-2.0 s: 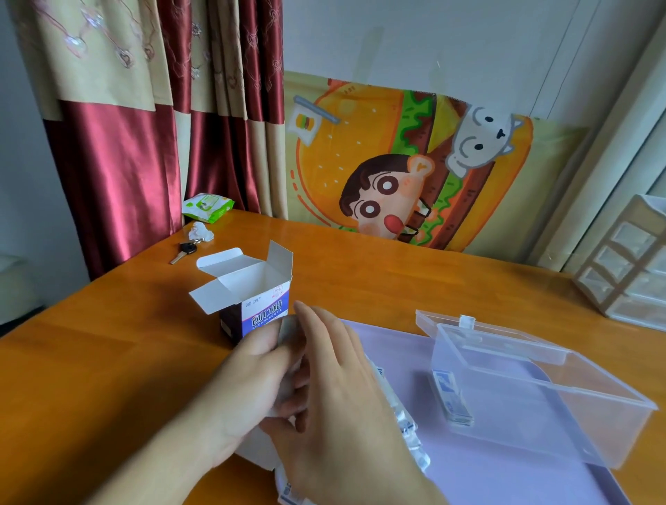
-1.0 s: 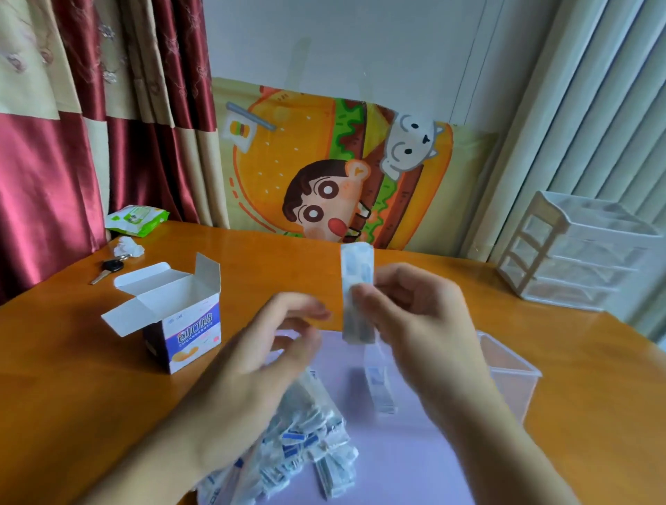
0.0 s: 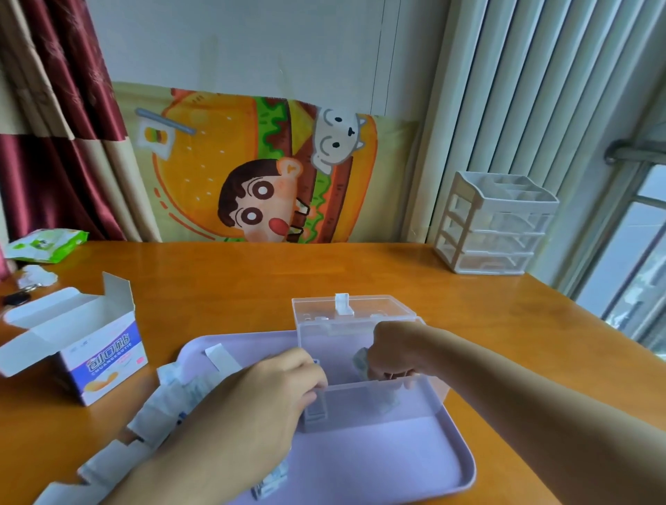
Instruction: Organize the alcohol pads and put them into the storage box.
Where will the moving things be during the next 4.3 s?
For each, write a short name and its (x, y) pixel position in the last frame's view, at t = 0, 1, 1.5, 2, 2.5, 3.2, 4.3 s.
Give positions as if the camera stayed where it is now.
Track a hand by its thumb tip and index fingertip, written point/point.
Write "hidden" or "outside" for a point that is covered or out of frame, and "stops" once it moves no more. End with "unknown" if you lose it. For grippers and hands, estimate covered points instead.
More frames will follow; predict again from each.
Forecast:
small stack of pale wrapped pads: (366, 364) (340, 402) (328, 390) stops
stack of blue-and-white wrapped pads: hidden hidden hidden hidden (132, 489) (151, 474) (151, 370)
left hand: (318, 384)/(332, 388) (311, 387)/(317, 398) (309, 383)/(326, 374) (199, 340)/(221, 341) (120, 358)/(138, 363) (119, 360)/(135, 370) (157, 358)/(188, 373)
right hand: (381, 368)/(386, 371) (335, 371)/(359, 367) (355, 343)/(356, 359) (349, 309)/(352, 324) (132, 460)/(113, 411) (157, 467)/(164, 455) (166, 348)/(145, 385)

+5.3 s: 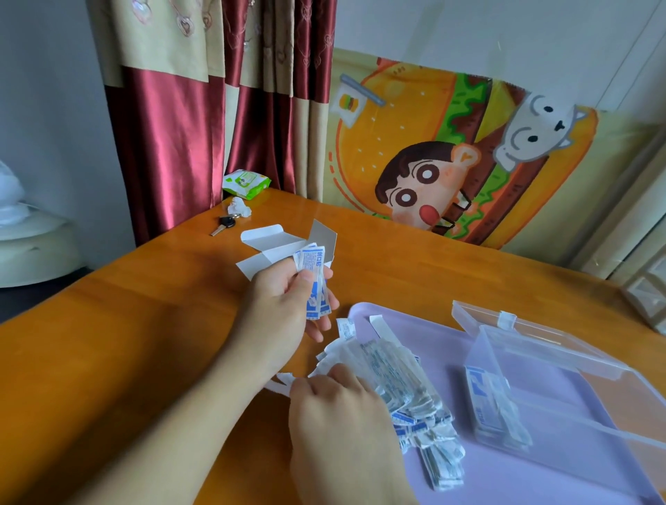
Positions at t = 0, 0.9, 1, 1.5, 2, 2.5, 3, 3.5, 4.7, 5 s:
stack of blue-and-white wrapped pads: (312, 282) (321, 302) (321, 304) (328, 302) (319, 294) (315, 289) (311, 286) (314, 290) (334, 307) (296, 288)
pale patterned wrapped pad: hidden (372, 330) (372, 326) (392, 322) hidden hidden hidden hidden hidden hidden
left hand: (301, 272)/(329, 278) (317, 289)/(336, 298) (318, 291)/(336, 298) (329, 293)/(339, 283) (318, 284)/(330, 279) (316, 279)/(325, 272) (311, 277)/(320, 268) (315, 278)/(326, 273) (334, 300)/(359, 305) (297, 289)/(312, 288)
right hand: (312, 413)/(310, 412) (377, 337)/(386, 371) (379, 334)/(387, 370) (401, 325)/(398, 329) (359, 405)/(329, 363) (368, 375)/(367, 388) (415, 382)/(394, 361) (334, 409)/(350, 398) (364, 359)/(363, 297) (319, 423)/(284, 389)

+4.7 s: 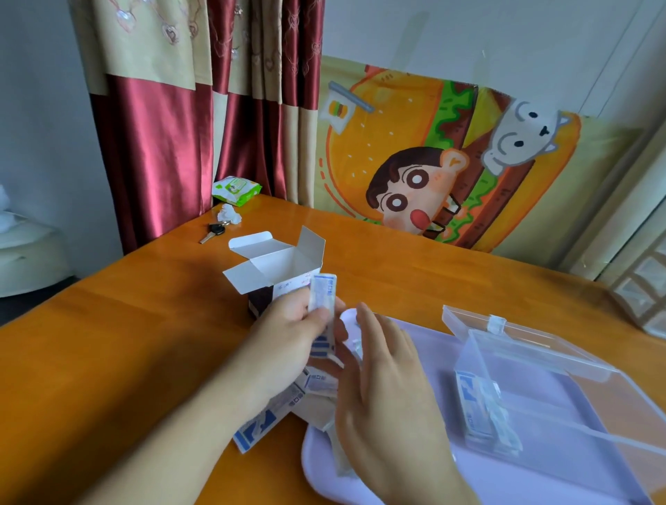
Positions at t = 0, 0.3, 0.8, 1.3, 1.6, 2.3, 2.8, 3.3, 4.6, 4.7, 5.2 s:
stack of blue-and-white wrapped pads: (322, 314) (283, 295) (282, 302) (333, 329) (300, 306) (299, 304) (345, 355) (335, 331) (286, 300) (283, 297) (296, 308)
blue-and-white wrapped pad: (267, 418) (267, 418) (332, 361) hidden hidden hidden hidden hidden hidden hidden hidden
left hand: (322, 307)/(347, 312) (285, 297)/(300, 296) (290, 284)/(303, 293) (349, 325)/(360, 334) (311, 303)/(328, 297) (311, 297)/(319, 301) (368, 308)/(384, 347) (345, 335)/(373, 328) (292, 304)/(297, 305) (299, 289)/(303, 286) (308, 301)/(314, 303)
right hand: (352, 367)/(350, 304) (306, 434)/(271, 399) (352, 346)/(321, 345) (374, 351)/(352, 296) (350, 414)/(340, 388) (340, 407)/(346, 417) (383, 347)/(372, 329) (363, 347)/(372, 299) (333, 415)/(293, 422) (325, 394)/(297, 386) (355, 358)/(348, 378)

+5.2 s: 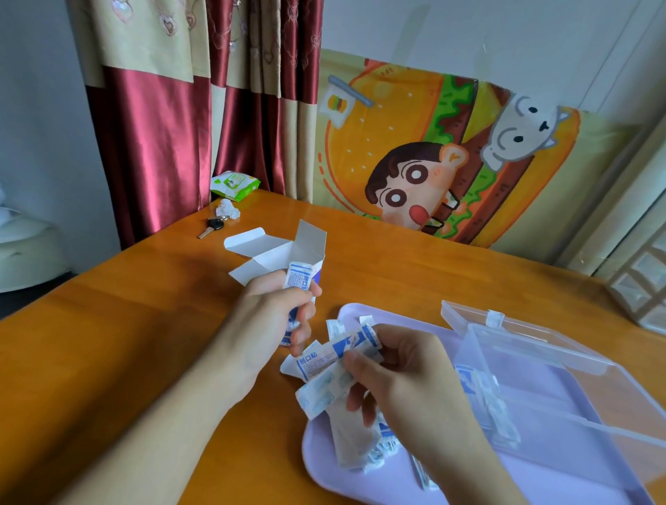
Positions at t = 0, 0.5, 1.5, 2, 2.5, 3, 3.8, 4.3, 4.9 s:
stack of blue-and-white wrapped pads: (296, 302) (324, 323) (325, 313) (322, 319) (300, 312) (295, 306) (281, 291) (316, 314) (307, 306)
pale patterned wrapped pad: (333, 383) (362, 343) (338, 356) (337, 383) (326, 429) (288, 428) stops
white wrapped pad: hidden hidden hidden hidden (306, 364) (306, 364) (340, 348) (368, 322) (359, 336)
pale patterned wrapped pad: hidden hidden hidden hidden hidden hidden (338, 328) (389, 291) (364, 292)
left hand: (308, 295)/(314, 297) (360, 312)/(358, 326) (342, 300)/(349, 306) (343, 303)/(334, 331) (314, 284)/(330, 302) (303, 277)/(321, 295) (291, 268)/(298, 281) (356, 315)/(325, 329) (358, 322)/(350, 320)
right hand: (356, 351)/(348, 371) (381, 324)/(368, 341) (358, 337)/(362, 347) (357, 345)/(359, 345) (340, 382)/(339, 371) (325, 392)/(332, 388) (376, 351)/(371, 366) (390, 323)/(391, 342) (374, 322)/(370, 340)

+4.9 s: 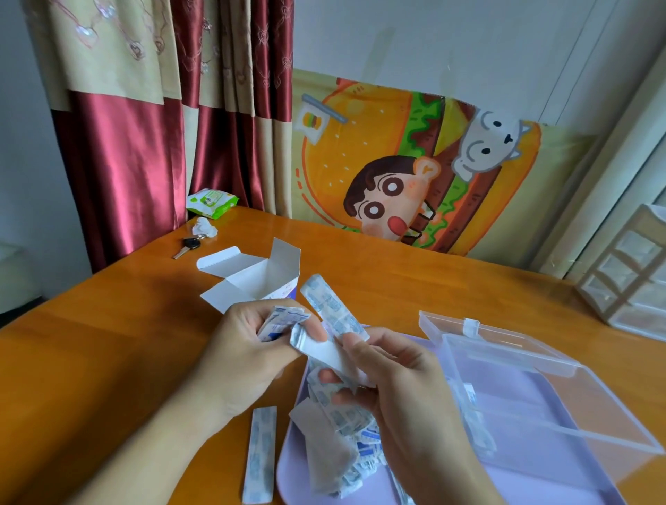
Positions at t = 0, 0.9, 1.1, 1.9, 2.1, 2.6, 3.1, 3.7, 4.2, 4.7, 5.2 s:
stack of blue-and-white wrapped pads: (277, 327) (275, 335) (275, 334) (262, 329) (260, 315) (257, 320) (254, 319) (250, 318) (262, 322) (264, 322) (294, 359)
white wrapped pad: (331, 354) (337, 353) (338, 354) (332, 391) (291, 423) (291, 423) (289, 398) hidden hidden hidden hidden
pale patterned wrapped pad: (334, 309) (345, 308) (344, 307) (340, 321) (351, 320) hidden hidden hidden hidden hidden hidden
small bunch of blue-and-white wrapped pads: (324, 448) (324, 448) (324, 448) (324, 448) (324, 448) (324, 448) (324, 448) (324, 448) (324, 448) (336, 419) (325, 372)
left hand: (329, 340)/(321, 339) (315, 327)/(314, 326) (311, 325)/(313, 325) (301, 347)/(287, 345) (285, 306)/(288, 324) (274, 296)/(289, 322) (270, 294)/(286, 317) (266, 291)/(282, 316) (277, 294)/(292, 324) (278, 295)/(293, 327) (315, 310)/(325, 345)
right hand: (345, 339)/(340, 358) (354, 338)/(347, 359) (353, 338)/(346, 360) (359, 341)/(350, 359) (370, 337)/(354, 355) (342, 366)/(340, 345) (314, 404)/(316, 417) (358, 363)/(338, 370) outside/(297, 446) (362, 393)/(349, 406) (347, 348)/(351, 363)

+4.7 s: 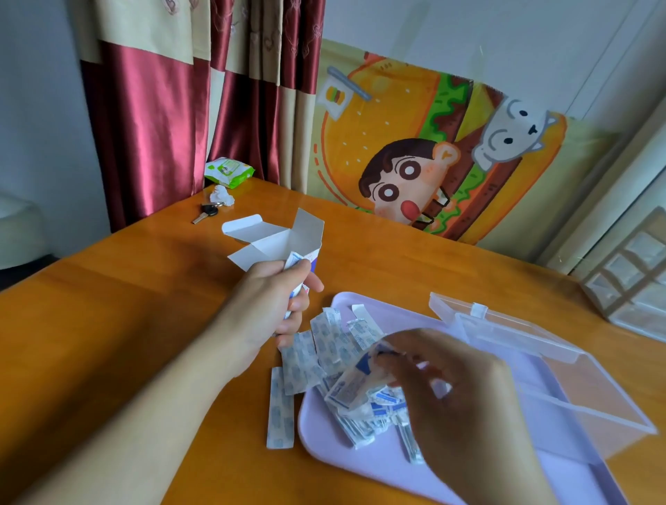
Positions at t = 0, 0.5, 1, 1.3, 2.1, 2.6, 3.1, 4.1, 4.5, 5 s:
stack of blue-and-white wrapped pads: (291, 286) (320, 322) (327, 327) (322, 307) (302, 278) (311, 283) (333, 305) (346, 315) (334, 304) (335, 302)
small bunch of blue-and-white wrapped pads: (362, 376) (351, 335) (369, 324) (384, 311) (352, 303) (368, 307) (369, 311) (385, 327) (378, 330) (371, 326)
left hand: (306, 262)/(318, 293) (343, 278)/(349, 312) (368, 293)/(355, 327) (342, 282)/(353, 300) (329, 272)/(321, 281) (343, 291)/(326, 299) (350, 280)/(365, 308) (371, 286)/(361, 322) (357, 289)/(357, 308) (356, 294)/(365, 302)
right hand: (388, 355)/(377, 364) (372, 315)/(376, 329) (392, 316)/(395, 336) (403, 311)/(402, 331) (367, 323)/(364, 324) (380, 322)/(382, 333) (373, 327)/(374, 321) (389, 316)/(393, 340) (377, 318)/(379, 334) (374, 321)/(369, 318)

